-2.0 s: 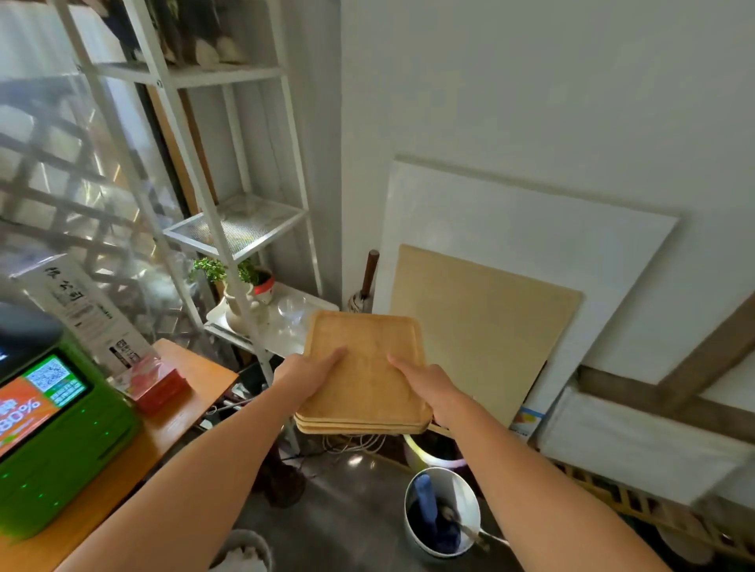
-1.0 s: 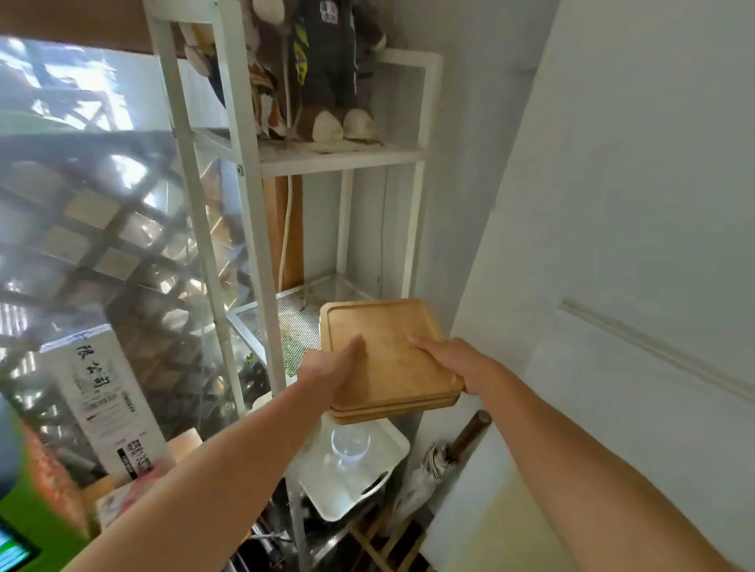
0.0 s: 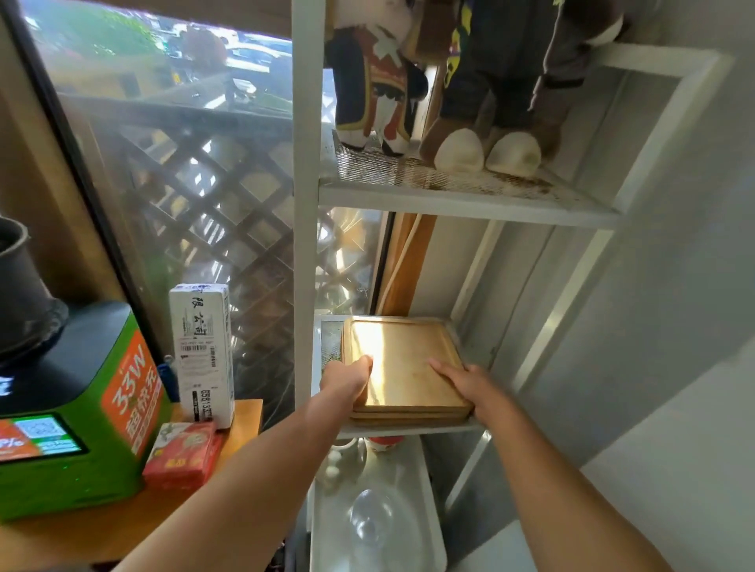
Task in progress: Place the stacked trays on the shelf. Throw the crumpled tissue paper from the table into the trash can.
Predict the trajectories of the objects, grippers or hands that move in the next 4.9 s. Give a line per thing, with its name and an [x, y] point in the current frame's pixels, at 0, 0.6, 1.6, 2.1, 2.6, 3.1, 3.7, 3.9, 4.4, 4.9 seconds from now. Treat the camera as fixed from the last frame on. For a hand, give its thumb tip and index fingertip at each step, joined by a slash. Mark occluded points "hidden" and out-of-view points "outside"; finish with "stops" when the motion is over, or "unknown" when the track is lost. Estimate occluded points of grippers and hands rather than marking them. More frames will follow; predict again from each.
stack of wooden trays: [405, 368] [401, 361] [395, 363] [392, 365] [368, 363] [368, 363] hidden hidden hidden hidden
left hand: [369, 358]/[348, 372] [360, 357]/[349, 363] [345, 362]/[345, 362] [364, 408]/[348, 393] [127, 540]/[128, 537] outside outside outside outside outside
right hand: [425, 358]/[440, 370] [431, 360]/[438, 364] [435, 358]/[446, 351] [444, 379]/[461, 378] [244, 495]/[273, 490] outside outside outside outside outside

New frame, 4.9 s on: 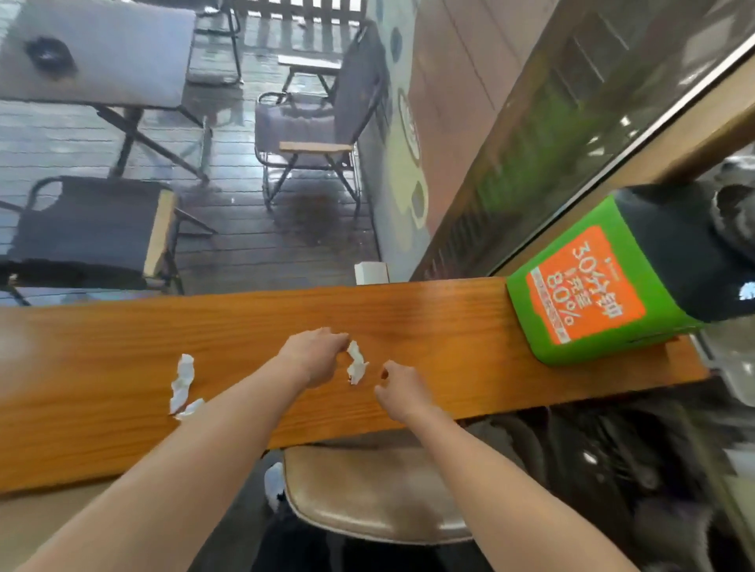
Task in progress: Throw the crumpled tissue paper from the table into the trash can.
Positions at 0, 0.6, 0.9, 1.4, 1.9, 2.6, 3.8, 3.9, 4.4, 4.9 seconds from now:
small crumpled white tissue: [354, 351] [351, 367] [347, 365] hidden hidden hidden hidden hidden hidden hidden
small crumpled white tissue: [356, 370] [356, 382] [378, 372] [323, 378] [256, 385] hidden hidden hidden hidden hidden
long twisted white tissue: [182, 382] [182, 382] [182, 382] [182, 382] [182, 382] [184, 376] hidden hidden hidden [554, 429]
left hand: [331, 353]/[346, 343] [349, 357]/[350, 355] [339, 355]/[342, 353] [289, 375]/[300, 387] [195, 383]/[173, 402] [183, 394]/[193, 358] [170, 364]/[161, 374] [174, 361]/[171, 364] [308, 343]/[311, 342] [534, 431]/[552, 418]
right hand: [378, 384]/[382, 382] [366, 373]/[369, 379] [378, 369]/[391, 370] [385, 363]/[367, 370] [268, 380]/[250, 373] [179, 412]/[193, 393] [204, 374]/[219, 394] [204, 368]/[216, 384] [337, 378]/[353, 385] [558, 443]/[579, 450]

